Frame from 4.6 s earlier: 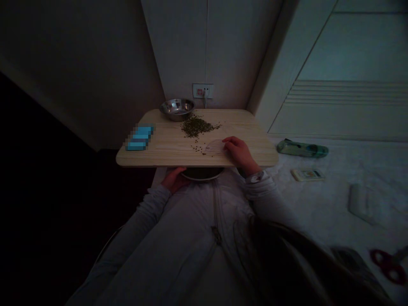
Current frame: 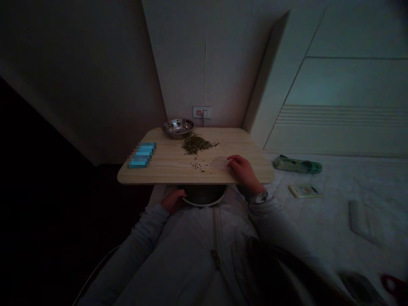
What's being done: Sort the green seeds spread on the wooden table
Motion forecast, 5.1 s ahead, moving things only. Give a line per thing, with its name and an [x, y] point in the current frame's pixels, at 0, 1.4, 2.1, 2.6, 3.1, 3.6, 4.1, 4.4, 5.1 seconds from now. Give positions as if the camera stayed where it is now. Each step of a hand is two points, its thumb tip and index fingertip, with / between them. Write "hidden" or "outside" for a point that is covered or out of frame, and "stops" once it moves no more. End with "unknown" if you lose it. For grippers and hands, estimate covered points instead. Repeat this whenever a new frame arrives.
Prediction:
clear plastic scraper: [220, 163] [210, 167] [214, 168] [213, 166] [211, 167] [209, 173] [210, 166] [210, 167] [207, 174]
right hand: [231, 163]/[226, 160] [220, 166]/[216, 164] [224, 167]/[220, 165] [224, 165]/[220, 162] [222, 165]/[217, 164] [222, 172]/[217, 170] [222, 164]/[217, 162] [221, 165]/[216, 164] [219, 171]/[214, 169]

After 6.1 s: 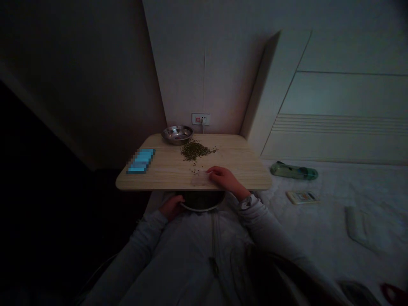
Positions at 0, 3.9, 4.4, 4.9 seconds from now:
clear plastic scraper: [200, 178] [237, 155] stops
right hand: [212, 177]/[206, 174] [238, 161]/[240, 163] stops

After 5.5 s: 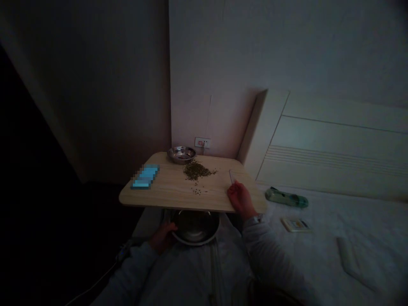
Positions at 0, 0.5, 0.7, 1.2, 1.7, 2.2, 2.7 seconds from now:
clear plastic scraper: [231, 177] [210, 189] [208, 191] [208, 190] [213, 186] [206, 192] [212, 192]
right hand: [235, 182]/[237, 182] [220, 188]/[217, 186] [219, 189]/[215, 188] [219, 189]/[215, 187] [223, 189]/[218, 185] [216, 194]/[213, 191] [222, 194]/[219, 191]

